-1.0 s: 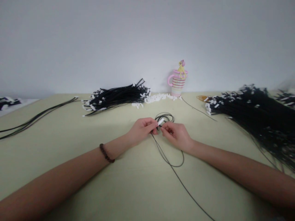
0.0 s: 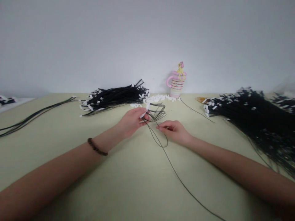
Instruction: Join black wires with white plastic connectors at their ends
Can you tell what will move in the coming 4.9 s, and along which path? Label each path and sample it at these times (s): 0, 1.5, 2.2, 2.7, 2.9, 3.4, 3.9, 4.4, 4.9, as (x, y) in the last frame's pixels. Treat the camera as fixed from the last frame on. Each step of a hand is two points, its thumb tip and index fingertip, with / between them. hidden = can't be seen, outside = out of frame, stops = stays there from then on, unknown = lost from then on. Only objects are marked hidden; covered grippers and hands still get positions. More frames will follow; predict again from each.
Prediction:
looped black wire harness with white connectors: (152, 115) (158, 123) (158, 122) (158, 123) (159, 124) stops
left hand: (148, 110)/(149, 114) (153, 121)/(154, 125) (154, 121)/(153, 125) (153, 122)/(153, 127) (154, 123)/(153, 129) (155, 123)/(154, 129) (155, 124)/(154, 129) (157, 124)/(157, 129) (159, 128)/(159, 133)
right hand: (160, 129)/(158, 130) (157, 150)/(153, 151) (225, 68)/(221, 65) (163, 133)/(163, 137) stops

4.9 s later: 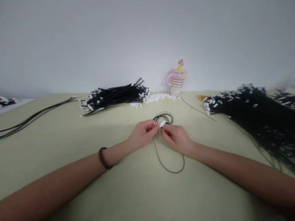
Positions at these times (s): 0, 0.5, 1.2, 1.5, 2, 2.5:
looped black wire harness with white connectors: (162, 123) (163, 124) (158, 119) (151, 112) (166, 128) (164, 133)
left hand: (160, 127)/(159, 132) (160, 129)/(160, 134) (153, 119)/(154, 124) (146, 107)/(146, 111) (155, 126)/(152, 131) (156, 142)/(156, 147)
right hand: (163, 132)/(164, 136) (163, 133)/(164, 137) (163, 133)/(164, 137) (160, 130)/(157, 129) (171, 118)/(165, 116) (167, 125)/(163, 121)

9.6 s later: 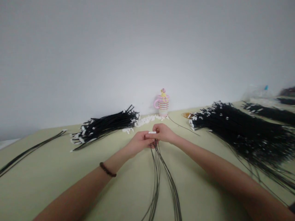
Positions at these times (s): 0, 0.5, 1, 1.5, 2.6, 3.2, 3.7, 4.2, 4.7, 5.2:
long black wire harness with white connector: (157, 150) (151, 159) (141, 151) (141, 151) (145, 155) (150, 158) stops
left hand: (156, 140)/(156, 140) (152, 143)/(151, 140) (140, 136)/(139, 136) (142, 136)/(141, 135) (146, 139)/(147, 141) (150, 145)/(153, 144) (149, 139)/(152, 142) (150, 145)/(152, 144) (149, 146)/(152, 144) (149, 147)/(152, 147)
right hand: (147, 138)/(154, 135) (148, 143)/(151, 140) (158, 161)/(153, 158) (152, 139)/(154, 142) (158, 134)/(157, 131) (155, 138)/(155, 138) (158, 135)/(159, 138) (154, 141)/(153, 140) (155, 142)/(156, 141) (155, 142)/(156, 141)

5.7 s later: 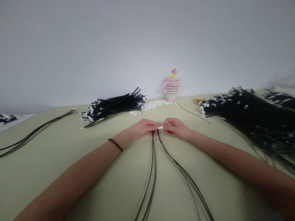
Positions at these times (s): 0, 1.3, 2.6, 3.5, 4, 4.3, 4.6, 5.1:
small white plastic connector: (161, 128) (161, 123) (160, 120) (157, 122) (157, 122) (157, 122) (157, 122) (159, 124)
left hand: (159, 129)/(159, 131) (159, 125)/(159, 127) (158, 122)/(158, 124) (154, 124)/(154, 125) (154, 124)/(154, 125) (155, 124)/(154, 125) (155, 124)/(155, 125) (157, 126)/(155, 128)
right hand: (163, 128)/(164, 127) (158, 133)/(157, 131) (203, 87)/(204, 85) (168, 129)/(169, 134) (167, 130)/(170, 135) (167, 131)/(170, 136) (167, 131)/(171, 136) (166, 131)/(168, 134)

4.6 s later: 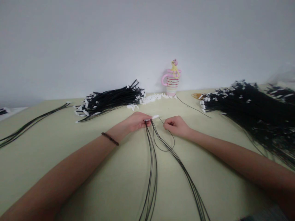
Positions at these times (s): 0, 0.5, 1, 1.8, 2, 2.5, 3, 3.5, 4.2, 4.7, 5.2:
small white plastic connector: (156, 117) (157, 119) (159, 121) (160, 122) (160, 122) (160, 119) (161, 111) (161, 122) (157, 118) stops
left hand: (153, 118)/(153, 120) (155, 121)/(154, 123) (158, 122)/(156, 125) (158, 122)/(157, 126) (159, 123)/(157, 127) (158, 120)/(156, 124) (157, 113)/(157, 116) (159, 122)/(158, 126) (157, 119)/(155, 121) stops
right hand: (166, 125)/(170, 130) (165, 126)/(167, 129) (165, 127)/(165, 130) (165, 126)/(165, 129) (165, 127)/(166, 130) (164, 125)/(164, 126) (171, 127)/(166, 124) (172, 118)/(167, 112) (165, 123)/(159, 118) (214, 65)/(211, 66) (165, 122)/(166, 126)

